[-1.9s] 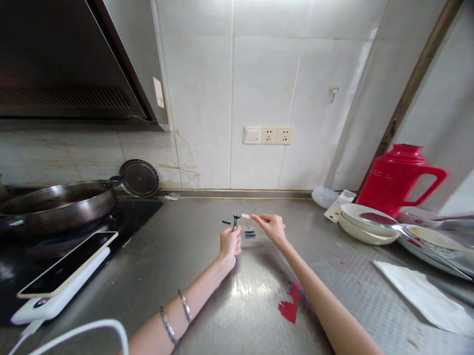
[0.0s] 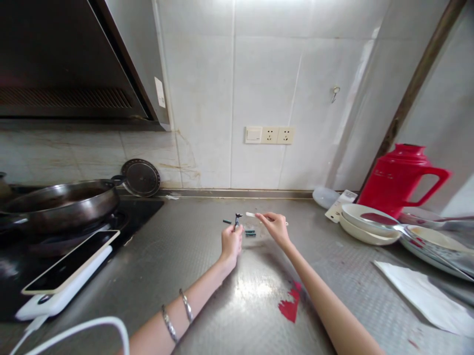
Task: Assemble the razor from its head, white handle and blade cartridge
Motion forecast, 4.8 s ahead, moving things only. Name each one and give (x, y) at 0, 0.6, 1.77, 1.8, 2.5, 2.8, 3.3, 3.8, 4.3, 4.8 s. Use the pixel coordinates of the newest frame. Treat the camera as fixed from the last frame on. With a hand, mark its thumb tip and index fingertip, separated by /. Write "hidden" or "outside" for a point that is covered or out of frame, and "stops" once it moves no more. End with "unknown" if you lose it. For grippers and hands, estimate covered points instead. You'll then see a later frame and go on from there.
black and silver razor handle: (236, 222) (232, 219) (232, 216) (232, 215) (231, 219) (231, 215) (228, 215) (229, 216) (224, 215) (223, 214)
white toothbrush: (263, 218) (266, 218) (243, 231) (243, 233) (239, 240) (241, 244) (248, 244) (245, 249) (257, 233) (256, 233)
left hand: (245, 226)/(242, 233) (240, 221)/(237, 228) (238, 219)/(237, 223) (238, 220)/(237, 224) (239, 223)/(238, 224) (238, 220)/(237, 223) (235, 216)/(234, 221) (236, 218)/(236, 222) (230, 214)/(229, 219) (229, 212)/(228, 217)

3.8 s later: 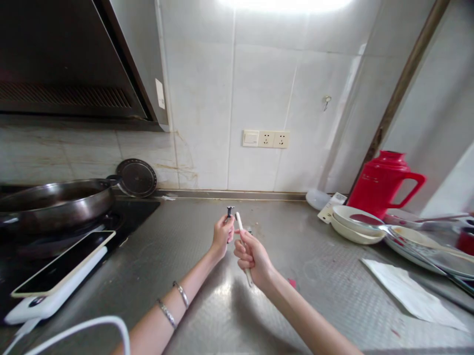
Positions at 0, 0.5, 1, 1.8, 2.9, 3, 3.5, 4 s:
white toothbrush: (244, 248) (255, 232) (253, 233) (242, 248) stops
right hand: (240, 230)/(238, 234) (253, 219)/(247, 220) (246, 223)/(249, 230) (239, 237)/(243, 239) (251, 231)/(247, 233) stops

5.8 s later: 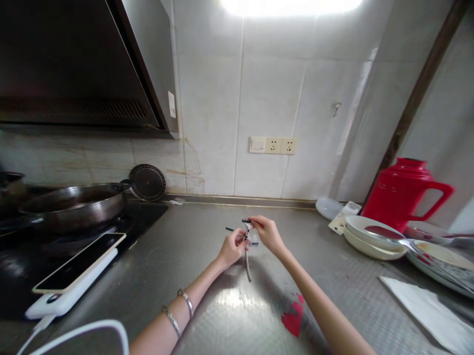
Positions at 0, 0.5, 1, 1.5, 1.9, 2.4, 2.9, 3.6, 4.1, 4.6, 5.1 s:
black and silver razor handle: (245, 235) (244, 234) (244, 234) (243, 235) (244, 236) (246, 237) (244, 236) (239, 231) (238, 231) (240, 242) (238, 247)
black and green blade cartridge: (246, 221) (246, 222) (245, 221) (244, 221) (245, 223) (247, 222) (246, 220) (238, 214) (239, 211) (237, 229) (236, 234)
left hand: (250, 240)/(246, 238) (249, 239)/(243, 238) (249, 239)/(244, 238) (248, 238)/(243, 238) (250, 240)/(244, 239) (251, 239)/(245, 238) (250, 236)/(243, 235) (241, 226)/(243, 225) (240, 225)/(245, 225) (220, 223)/(224, 222) (219, 224)/(225, 224)
right hand: (254, 222)/(247, 220) (254, 223)/(246, 219) (253, 224)/(246, 217) (252, 224)/(246, 217) (253, 225)/(247, 217) (254, 224)/(248, 218) (253, 222)/(250, 219) (256, 222)/(252, 224) (240, 235)/(241, 244) (243, 245)/(245, 252) (241, 250)/(244, 252)

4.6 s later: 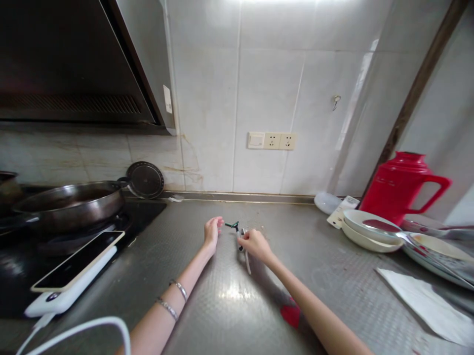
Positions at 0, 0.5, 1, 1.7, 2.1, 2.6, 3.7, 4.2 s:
left hand: (218, 219)/(223, 219) (218, 220)/(224, 220) (218, 218)/(223, 221) (224, 224)/(228, 222) (227, 224)/(230, 226) (226, 221)/(228, 224) (240, 230)/(241, 224) (238, 230)/(238, 227)
right hand: (242, 240)/(244, 248) (240, 245)/(243, 247) (250, 232)/(253, 240) (263, 231)/(260, 234) (262, 231)/(259, 234) unknown

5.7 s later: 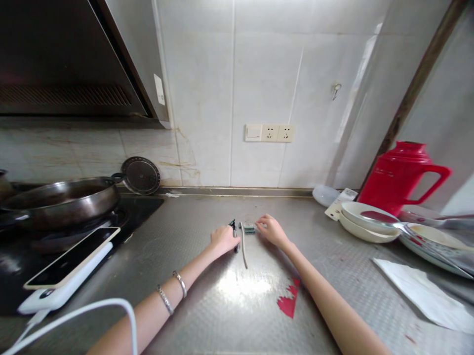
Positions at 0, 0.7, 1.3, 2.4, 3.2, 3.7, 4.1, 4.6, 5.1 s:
black and silver razor handle: (235, 236) (239, 224) (262, 225) (301, 239) stops
white toothbrush: (244, 245) (244, 245) hidden (244, 247) (265, 241) (307, 236) (313, 243) (315, 246) (315, 246)
black and green blade cartridge: (232, 223) (237, 211) (258, 210) (291, 224) stops
left hand: (238, 237)/(232, 238) (241, 229)/(236, 233) (266, 234)/(260, 234) (245, 241)/(241, 242) (264, 242)/(261, 241) (252, 235)/(249, 240) (245, 230)/(245, 235) (244, 233)/(244, 227) (247, 233)/(246, 218)
right hand: (258, 224)/(256, 226) (251, 216)/(249, 220) (260, 224)/(261, 223) (301, 233)/(300, 234) (261, 228)/(261, 234) (302, 225)/(301, 232) (308, 234)/(308, 238) (308, 231)/(309, 234) (300, 234)/(294, 236)

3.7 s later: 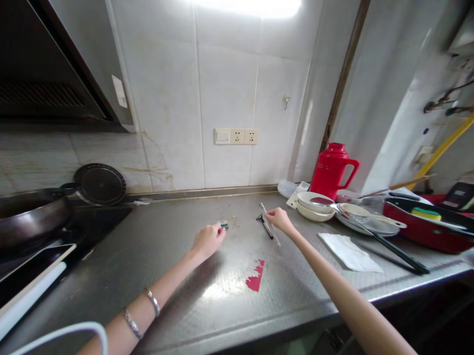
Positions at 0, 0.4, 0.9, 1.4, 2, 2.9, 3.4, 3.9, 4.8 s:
white toothbrush: (270, 224) (276, 230) stops
clear plastic cartridge case: (224, 226) (224, 226) (224, 226) (222, 225) (239, 232) (278, 218) (279, 223) stops
left hand: (224, 230)/(222, 236) (218, 227)/(218, 232) (218, 230)/(217, 225) (221, 231)/(219, 216) (236, 240)/(234, 222) (228, 230)/(228, 224) (228, 230)/(228, 224) (212, 222)/(215, 222) (181, 234)/(183, 229)
right hand: (266, 216)/(267, 222) (273, 223)/(273, 226) (272, 220)/(274, 223) (265, 224)/(261, 226) (243, 244)/(238, 225) (283, 225)/(278, 215) (284, 228)/(277, 215) (256, 212)/(259, 217) (240, 227)/(239, 224)

